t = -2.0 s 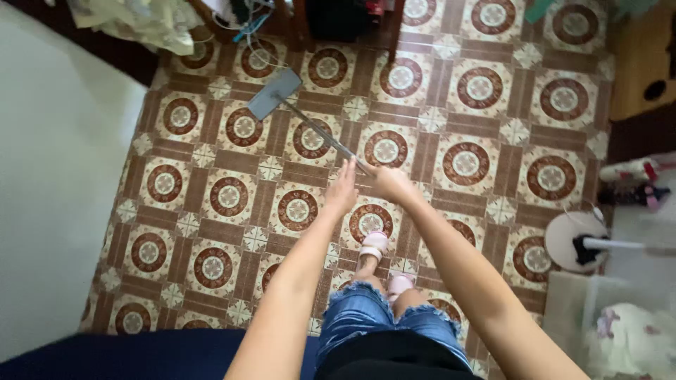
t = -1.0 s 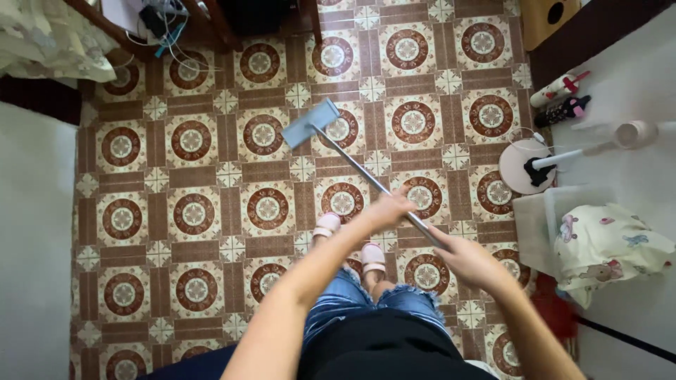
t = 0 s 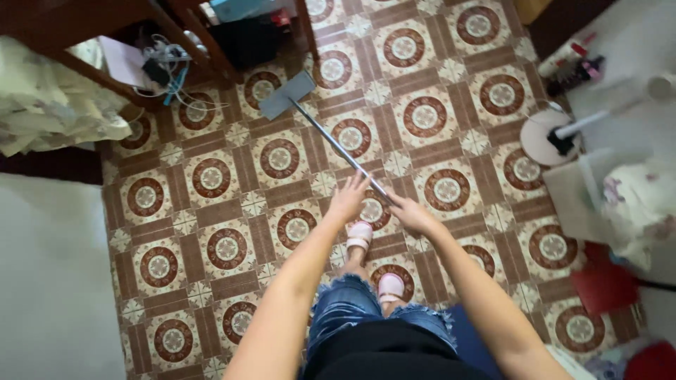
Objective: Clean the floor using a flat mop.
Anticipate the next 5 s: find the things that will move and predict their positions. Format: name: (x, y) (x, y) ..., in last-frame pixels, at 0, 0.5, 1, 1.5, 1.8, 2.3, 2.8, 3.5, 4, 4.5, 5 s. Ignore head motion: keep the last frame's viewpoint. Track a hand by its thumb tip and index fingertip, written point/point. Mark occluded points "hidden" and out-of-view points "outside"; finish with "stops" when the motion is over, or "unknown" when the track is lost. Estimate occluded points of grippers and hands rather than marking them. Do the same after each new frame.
flat mop with blue-gray head and metal handle: (326, 135) (413, 252) (372, 186) (345, 123) (370, 165) (449, 284) (411, 188) (367, 43) outside outside outside
left hand: (365, 203)/(368, 174) (467, 330)/(471, 316) (388, 227)/(397, 225) (352, 180)/(361, 161) (396, 235)/(405, 228) outside (424, 245)/(430, 244) (379, 107)/(386, 93) (363, 41)/(366, 9) (401, 20)/outside (410, 34)/(417, 30)
right hand: (392, 210)/(387, 189) outside/(516, 361) (420, 282)/(411, 259) (355, 189)/(361, 172) (408, 256)/(408, 233) outside (448, 293)/(449, 264) (386, 110)/(386, 104) (369, 11)/(369, 13) (436, 29)/(424, 16) (446, 22)/(440, 2)

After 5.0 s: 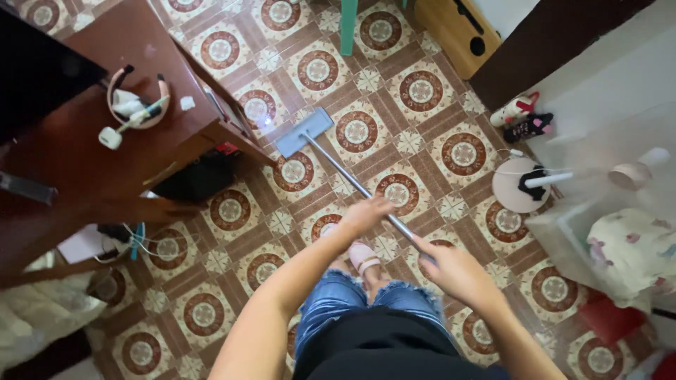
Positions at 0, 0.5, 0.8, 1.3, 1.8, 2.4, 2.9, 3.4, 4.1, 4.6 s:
flat mop with blue-gray head and metal handle: (348, 175) (278, 103) (313, 146) (325, 137) (324, 77) (407, 210) (427, 220) (395, 103) (492, 161) (493, 34)
left hand: (383, 215)/(389, 210) (300, 154)/(308, 139) (343, 199)/(351, 199) (342, 190)/(352, 189) (326, 167)/(327, 158) (410, 272)/(433, 251) (437, 270)/(449, 260) (404, 167)/(415, 148) (521, 227)/(539, 217) (492, 92)/(514, 75)
right hand: (424, 262)/(411, 234) (317, 178)/(309, 158) (360, 249)/(356, 225) (357, 238)/(357, 217) (343, 146)/(342, 128) (473, 347)/(471, 320) (485, 350)/(478, 320) (420, 195)/(422, 176) (572, 275)/(566, 253) (553, 97)/(544, 80)

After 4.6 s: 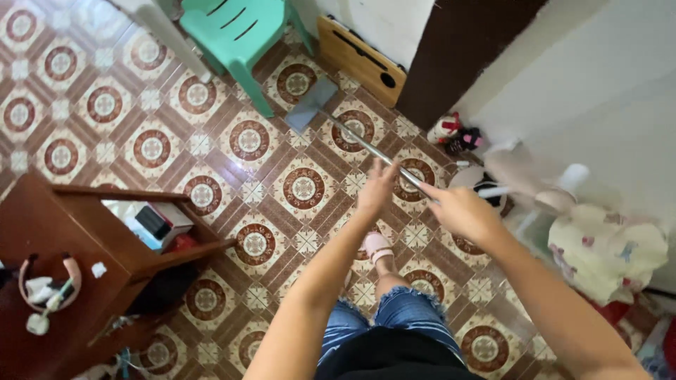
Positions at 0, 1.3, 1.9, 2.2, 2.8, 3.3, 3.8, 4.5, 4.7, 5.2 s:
flat mop with blue-gray head and metal handle: (359, 139) (379, 158) (375, 134) (368, 142) (426, 218) (330, 219) (291, 296) outside outside (295, 313)
left hand: (385, 184)/(399, 162) (401, 205)/(402, 176) (408, 199)/(417, 172) (394, 210)/(408, 182) (459, 285)/(460, 269) (331, 272)/(345, 260) (301, 340)/(311, 337) outside outside (258, 313)/(289, 295)
right hand: (431, 203)/(419, 183) (474, 256)/(466, 234) (450, 208)/(437, 189) (444, 223)/(435, 203) (514, 344)/(503, 312) (324, 333)/(339, 298) outside outside outside (255, 365)/(281, 346)

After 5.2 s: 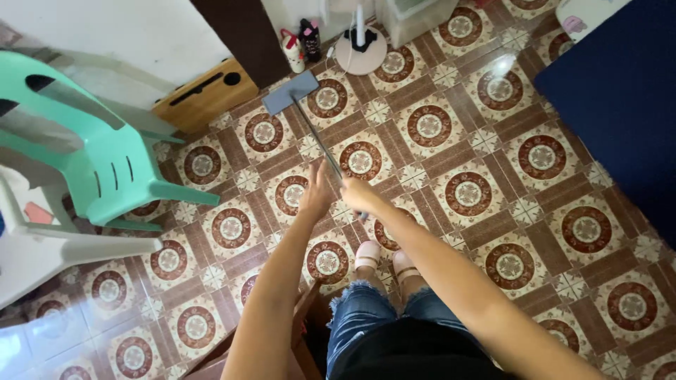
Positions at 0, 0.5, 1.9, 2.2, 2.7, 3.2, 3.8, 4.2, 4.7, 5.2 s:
flat mop with blue-gray head and metal handle: (319, 141) (352, 170) (372, 203) (357, 170) (422, 222) (505, 337) (422, 218) (423, 178) (465, 226) (563, 336)
left hand: (326, 197)/(322, 162) (377, 236)/(384, 202) (390, 232)/(384, 222) (358, 243)/(350, 220) (440, 281)/(450, 256) outside (429, 252)/(431, 225) (420, 257)/(418, 225) (475, 283)/(489, 255) outside
right hand: (342, 191)/(345, 173) (404, 238)/(398, 218) (407, 273)/(402, 259) (375, 219)/(374, 209) (501, 310)/(490, 287) outside (468, 300)/(462, 277) (459, 229)/(450, 208) (543, 309)/(532, 288) outside

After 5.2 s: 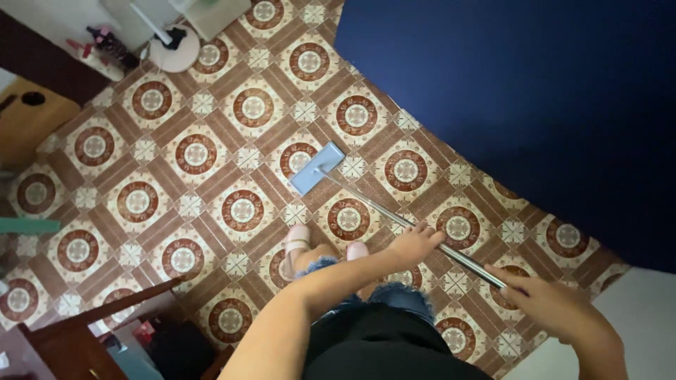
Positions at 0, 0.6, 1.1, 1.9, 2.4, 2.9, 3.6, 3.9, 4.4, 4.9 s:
flat mop with blue-gray head and metal handle: (380, 209) (322, 125) (282, 51) (417, 148) (390, 80) outside (371, 48) (426, 77) (363, 31) (362, 35)
left hand: (431, 252)/(441, 235) (354, 169)/(352, 143) (317, 132)/(311, 101) (476, 201)/(487, 187) (423, 118)/(431, 117) (353, 64)/(339, 35) (406, 97)/(399, 70) (481, 126)/(480, 114) (425, 80)/(405, 57) (388, 75)/(370, 49)
right hand: (501, 290)/(489, 269) (388, 187)/(376, 170) (317, 97)/(313, 84) (538, 217)/(525, 201) (465, 132)/(456, 120) (362, 42)/(358, 30) (447, 104)/(436, 93) (554, 112)/(528, 96) (439, 49)/(420, 41) (454, 30)/(432, 25)

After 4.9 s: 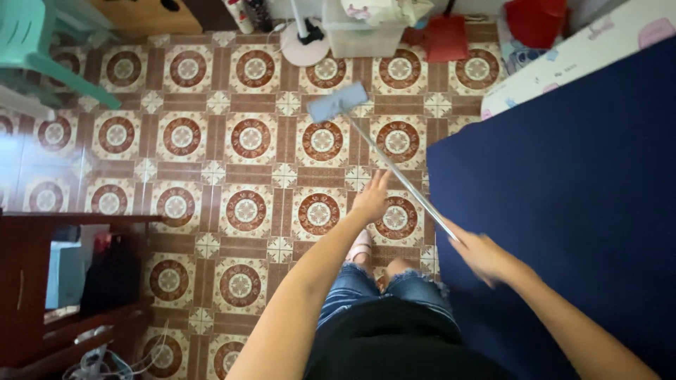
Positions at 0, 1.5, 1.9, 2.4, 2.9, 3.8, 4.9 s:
flat mop with blue-gray head and metal handle: (384, 159) (415, 136) (344, 160) (233, 177) (219, 159) (331, 156) (335, 228)
left hand: (385, 203)/(387, 169) (446, 137)/(441, 126) (373, 161)/(372, 155) (300, 178)/(272, 169) (279, 147)/(255, 135) (340, 111)/(332, 123) (337, 192)/(313, 207)
right hand: (452, 240)/(441, 214) (573, 88)/(539, 88) (449, 128)/(424, 125) (291, 155)/(280, 154) (283, 117)/(267, 118) (316, 33)/(309, 63) (307, 140)/(305, 161)

